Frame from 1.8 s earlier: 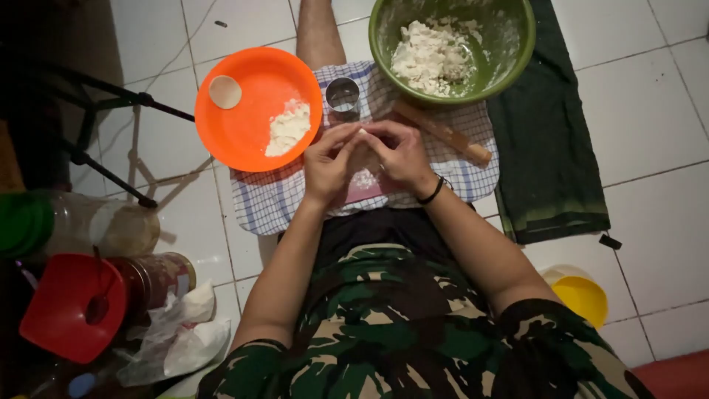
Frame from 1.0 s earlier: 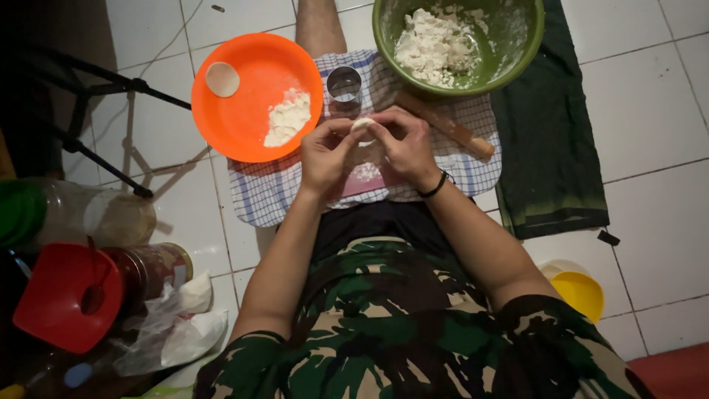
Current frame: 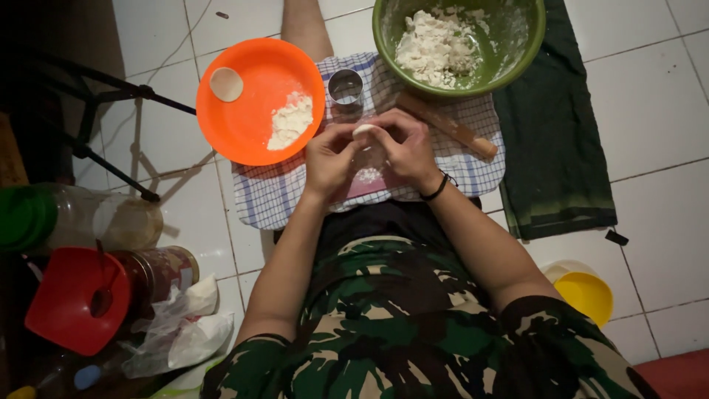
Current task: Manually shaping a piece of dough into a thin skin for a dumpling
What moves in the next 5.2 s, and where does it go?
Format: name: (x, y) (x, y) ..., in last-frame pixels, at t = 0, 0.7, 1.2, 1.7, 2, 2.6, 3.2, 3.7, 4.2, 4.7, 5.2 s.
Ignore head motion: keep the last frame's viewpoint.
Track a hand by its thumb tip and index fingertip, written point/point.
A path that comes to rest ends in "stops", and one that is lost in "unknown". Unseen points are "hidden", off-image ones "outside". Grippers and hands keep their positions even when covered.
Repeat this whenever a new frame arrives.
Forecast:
left hand: (370, 139)/(362, 125) (358, 129)/(351, 120) (365, 130)/(359, 120) (363, 128)/(354, 109) (369, 136)/(363, 117) (361, 132)/(353, 113) (365, 131)/(354, 112) (367, 130)/(356, 108) (368, 134)/(356, 114) (370, 140)/(363, 124) (361, 129)/(349, 108)
right hand: (365, 129)/(366, 124) (364, 130)/(364, 127) (367, 124)/(367, 116) (365, 127)/(366, 114) (367, 127)/(367, 124) (365, 128)/(370, 104) (369, 127)/(370, 120) (372, 122)/(372, 120) (369, 125)/(371, 121) (366, 127)/(368, 119) (363, 127)/(365, 115)

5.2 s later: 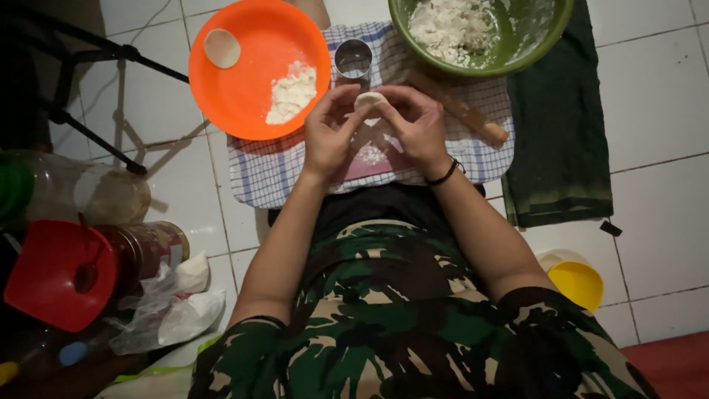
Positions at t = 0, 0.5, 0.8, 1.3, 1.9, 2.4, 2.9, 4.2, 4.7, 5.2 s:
left hand: (368, 107)/(356, 84) (369, 111)/(358, 89) (374, 116)/(367, 99) (369, 107)/(361, 91) (375, 109)/(366, 93) (370, 107)/(360, 89) (370, 112)/(365, 88) (372, 110)/(372, 109) (363, 100)/(362, 88) (367, 105)/(362, 91)
right hand: (371, 105)/(374, 92) (377, 101)/(377, 95) (377, 105)/(379, 101) (374, 104)/(374, 91) (375, 101)/(374, 97) (394, 84)/(382, 86) (378, 104)/(384, 78) (371, 117)/(370, 114) (379, 102)/(378, 101) (372, 108)/(371, 101)

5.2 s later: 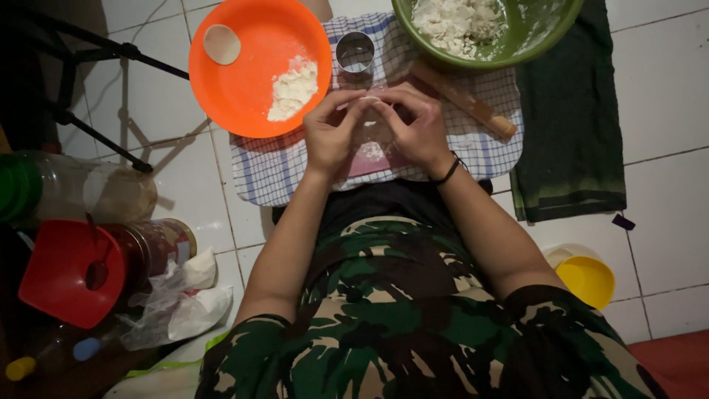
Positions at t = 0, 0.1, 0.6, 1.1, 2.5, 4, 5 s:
left hand: (366, 101)/(360, 86) (363, 99)/(358, 87) (370, 104)/(366, 96) (368, 100)/(361, 82) (368, 105)/(358, 93) (367, 108)/(361, 95) (372, 108)/(365, 101)
right hand: (371, 104)/(370, 97) (366, 110)/(368, 91) (370, 109)/(373, 103) (370, 108)/(374, 97) (370, 111)/(372, 99) (374, 114)/(371, 108) (370, 121)/(370, 116)

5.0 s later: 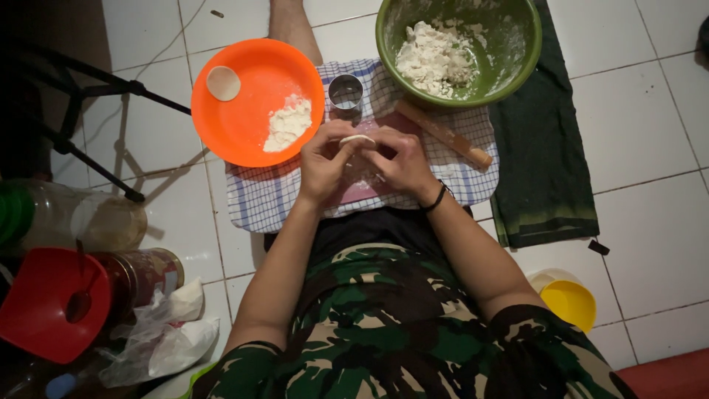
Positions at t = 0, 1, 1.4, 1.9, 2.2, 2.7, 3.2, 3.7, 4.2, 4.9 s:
small white dough piece: (357, 142) (367, 145) (362, 143) (370, 142) (369, 144) (369, 145) (364, 141) (367, 140) (361, 134) (365, 129)
left hand: (363, 139)/(357, 133) (359, 134)/(363, 140) (366, 138)/(364, 138) (362, 136)/(366, 136) (364, 138)/(366, 138) (369, 140)/(366, 131) (359, 131)/(355, 117) (363, 133)/(361, 118) (350, 128)/(347, 109) (359, 134)/(354, 110)
right hand: (361, 151)/(362, 147) (365, 145)/(369, 147) (364, 150)/(364, 151) (364, 145)/(364, 143) (365, 145)/(362, 145) (368, 139)/(365, 135) (369, 136)/(368, 129) (365, 136)/(368, 119) (360, 139)/(369, 112) (358, 151)/(369, 113)

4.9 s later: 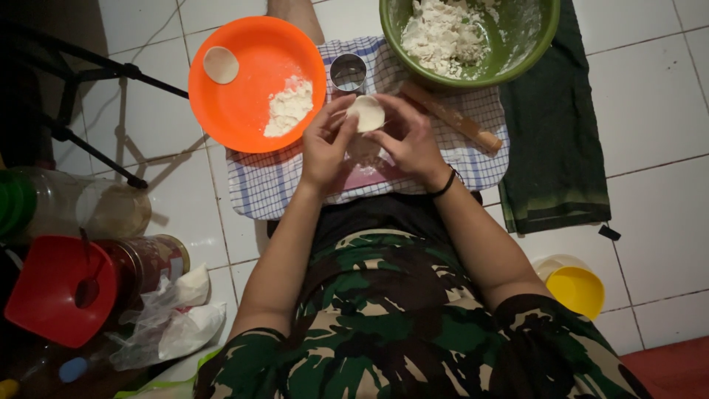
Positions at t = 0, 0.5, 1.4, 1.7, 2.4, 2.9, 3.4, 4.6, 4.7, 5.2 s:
left hand: (360, 119)/(354, 94) (358, 123)/(345, 92) (357, 123)/(351, 103) (360, 123)/(353, 110) (370, 126)/(362, 121) (360, 117)/(356, 104) (368, 127)/(364, 125) (367, 122)/(358, 95) (367, 123)/(356, 95) (366, 122)/(358, 102)
right hand: (359, 138)/(369, 97) (369, 128)/(374, 96) (367, 125)/(371, 103) (366, 124)/(367, 110) (370, 125)/(368, 124) (377, 117)/(381, 93) (369, 127)/(375, 120) (367, 119)/(372, 92) (368, 118)/(373, 88) (366, 123)/(369, 94)

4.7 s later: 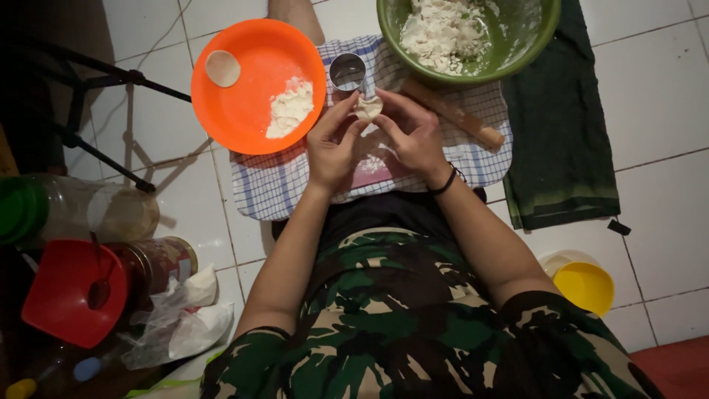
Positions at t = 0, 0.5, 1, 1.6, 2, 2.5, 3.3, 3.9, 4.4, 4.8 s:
small white dough piece: (368, 107) (368, 112) (366, 115) (372, 116) (371, 116) (371, 113) (370, 113) (368, 117) (370, 126) (370, 116)
left hand: (370, 122)/(359, 95) (369, 122)/(360, 102) (369, 123)/(365, 114) (371, 124)/(367, 106) (373, 123)/(370, 109) (375, 128)/(364, 99) (373, 129)/(361, 103) (372, 127)/(362, 106) (369, 130)/(366, 121) (371, 121)/(367, 111)
right hand: (371, 118)/(375, 88) (369, 122)/(371, 94) (373, 123)/(368, 112) (373, 120)/(371, 104) (373, 121)/(370, 107) (372, 121)/(373, 102) (372, 122)/(372, 104) (369, 124)/(370, 110) (371, 133)/(373, 128) (371, 124)/(370, 115)

